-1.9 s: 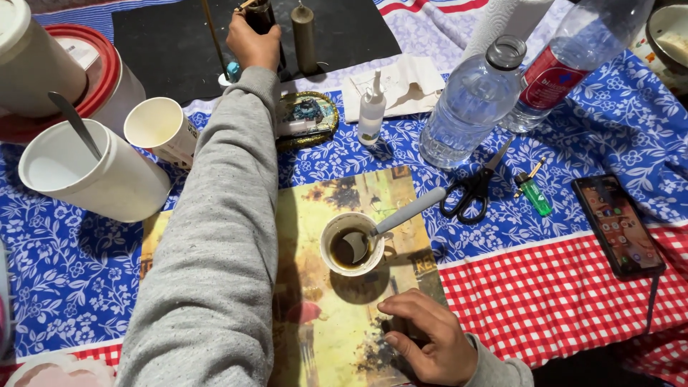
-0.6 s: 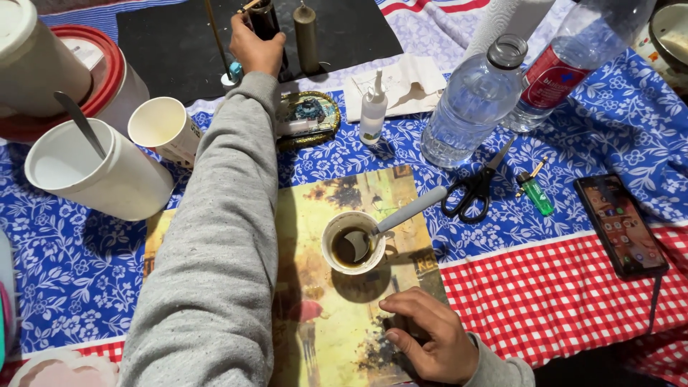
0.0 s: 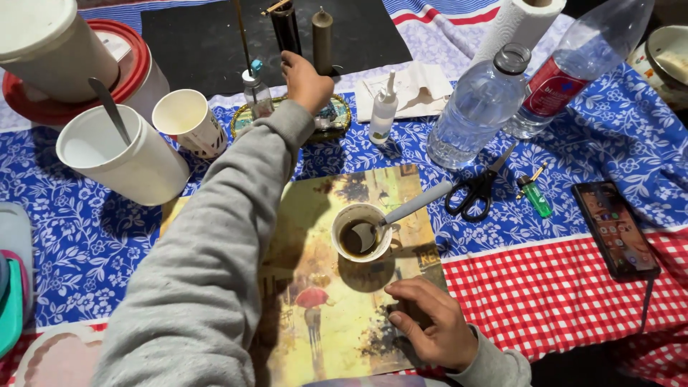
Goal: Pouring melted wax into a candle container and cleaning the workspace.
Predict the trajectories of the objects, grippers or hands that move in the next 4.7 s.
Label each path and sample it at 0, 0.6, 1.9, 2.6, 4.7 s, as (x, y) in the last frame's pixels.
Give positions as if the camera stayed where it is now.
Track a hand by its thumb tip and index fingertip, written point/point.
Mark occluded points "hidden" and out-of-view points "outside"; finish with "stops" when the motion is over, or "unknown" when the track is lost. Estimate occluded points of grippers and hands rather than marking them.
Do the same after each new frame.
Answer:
paper towel roll: (518, 28) (518, 28) hidden (286, 332) hidden
left hand: (327, 76)/(280, 50) (333, 295)/(340, 248) (253, 356)/(265, 328) (284, 364)/(269, 319) (192, 329)/(200, 305)
right hand: (394, 316)/(391, 290) (460, 289)/(461, 264) outside (415, 324)/(371, 306) unknown

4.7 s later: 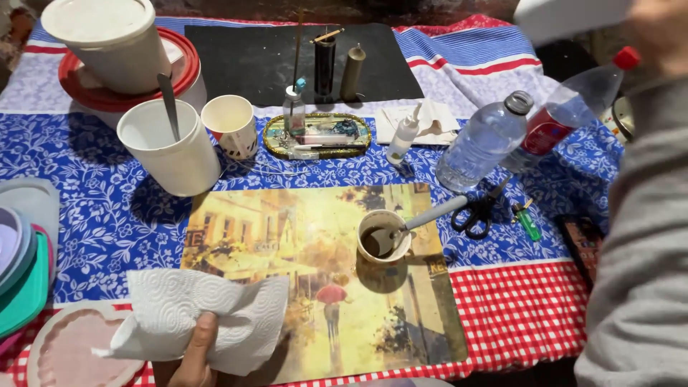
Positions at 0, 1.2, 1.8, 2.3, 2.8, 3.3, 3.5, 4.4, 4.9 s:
paper towel sheet: (199, 320) (261, 332) (251, 344) (277, 293) (352, 368) (380, 338) (355, 325) (348, 275) (352, 297)

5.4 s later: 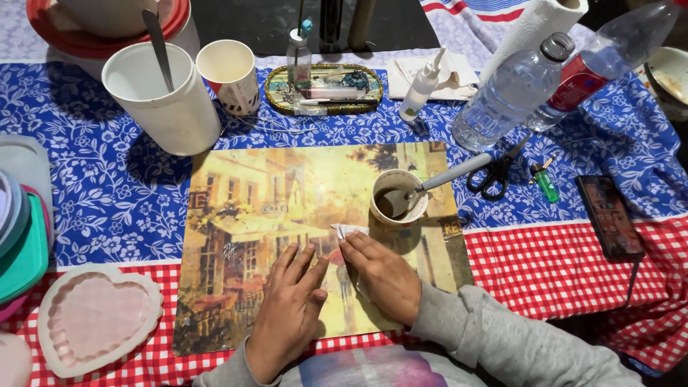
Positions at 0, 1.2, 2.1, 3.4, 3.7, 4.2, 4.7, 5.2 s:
paper cup of melted wax with spoon: (399, 198) (399, 198) (399, 198) (398, 198) (401, 190) (511, 162) (535, 175) (432, 215)
paper towel sheet: (350, 234) (374, 287) (356, 233) (384, 283) (384, 283) (384, 283) (410, 277) (393, 236)
left hand: (328, 287)/(325, 258) (329, 288)/(326, 258) (329, 287)/(325, 257) (327, 287)/(324, 256) (327, 286)/(324, 256) (326, 286)/(322, 257) (388, 301)/(393, 275) (398, 251)/(403, 224)
right hand: (363, 270)/(345, 240) (387, 287)/(376, 250) (374, 270)/(359, 234) (431, 201)/(421, 205) (437, 206)/(428, 211) (553, 189)/(535, 188) (590, 203)/(568, 200) (489, 230)/(476, 221)

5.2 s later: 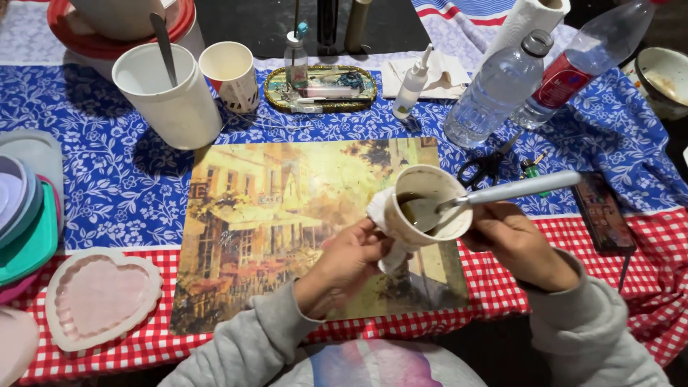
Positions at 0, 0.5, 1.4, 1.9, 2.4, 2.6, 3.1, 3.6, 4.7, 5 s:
paper cup of melted wax with spoon: (424, 206) (412, 210) (402, 212) (391, 206) (402, 213) (399, 215) (396, 212) (389, 208) (393, 231) (402, 227)
paper towel sheet: (385, 226) (358, 217) (367, 222) (384, 262) (338, 210) (354, 211) (357, 222) (384, 252) (350, 220) (347, 221)
left hand: (389, 240)/(395, 215) (365, 237)/(375, 220) (358, 258)/(367, 207) (376, 274)/(378, 246) (335, 223)/(343, 200) (347, 238)/(361, 202) (358, 248)/(364, 217) (377, 265)/(376, 244) (355, 241)/(362, 214) (348, 239)/(355, 213)
right hand: (478, 220)/(466, 212) (457, 224)/(442, 221) (441, 225)/(428, 223) (432, 219)/(421, 222) (444, 221)/(427, 222) (441, 220)/(422, 228) (434, 218)/(425, 233) (427, 220)/(416, 228) (434, 234)/(419, 238) (443, 230)/(425, 231)

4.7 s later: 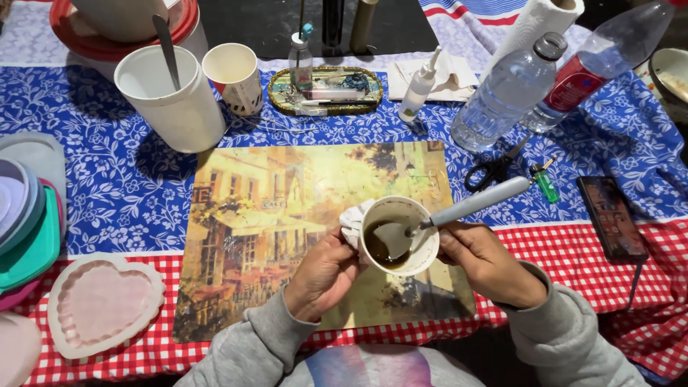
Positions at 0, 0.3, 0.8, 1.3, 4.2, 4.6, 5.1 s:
paper cup of melted wax with spoon: (398, 235) (407, 231) (401, 218) (401, 244) hidden hidden hidden
paper towel sheet: (354, 224) (351, 225) (376, 252) (356, 231) (310, 276) (335, 281) (352, 285)
left hand: (359, 245)/(366, 217) (351, 243)/(360, 217) (374, 265)/(372, 252) (352, 232)/(359, 216) (300, 282)/(304, 266) (322, 283)/(326, 265) (346, 285)/(348, 270)
right hand: (440, 239)/(424, 243) (449, 235)/(430, 236) (442, 228)/(424, 223) (445, 249)/(428, 253) (631, 314)/(617, 289) (499, 292)/(490, 256) (361, 302)/(351, 272)

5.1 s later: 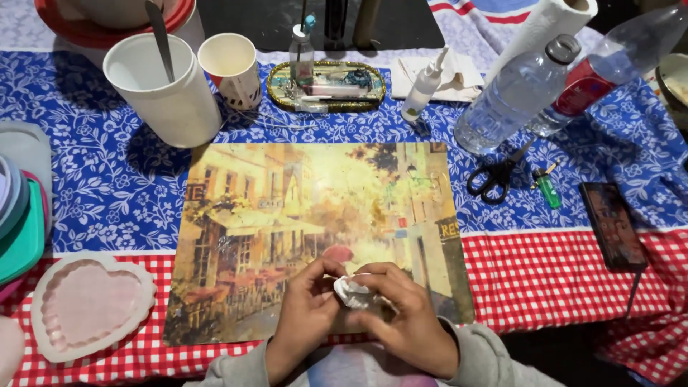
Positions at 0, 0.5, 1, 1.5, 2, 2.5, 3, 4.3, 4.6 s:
paper towel sheet: (353, 291) (380, 182) (391, 210) (388, 227) (390, 225) (366, 195) (388, 206) (386, 265) (393, 205)
left hand: (346, 290)/(348, 275) (336, 287)/(326, 246) stops
right hand: (362, 311)/(353, 280) (389, 191)/(380, 183) (403, 223)/(386, 208) (410, 232)/(391, 224) (389, 235)/(387, 224) (377, 201)/(362, 191) (395, 203)/(385, 201) (392, 274)/(383, 263) (389, 212)/(392, 206)

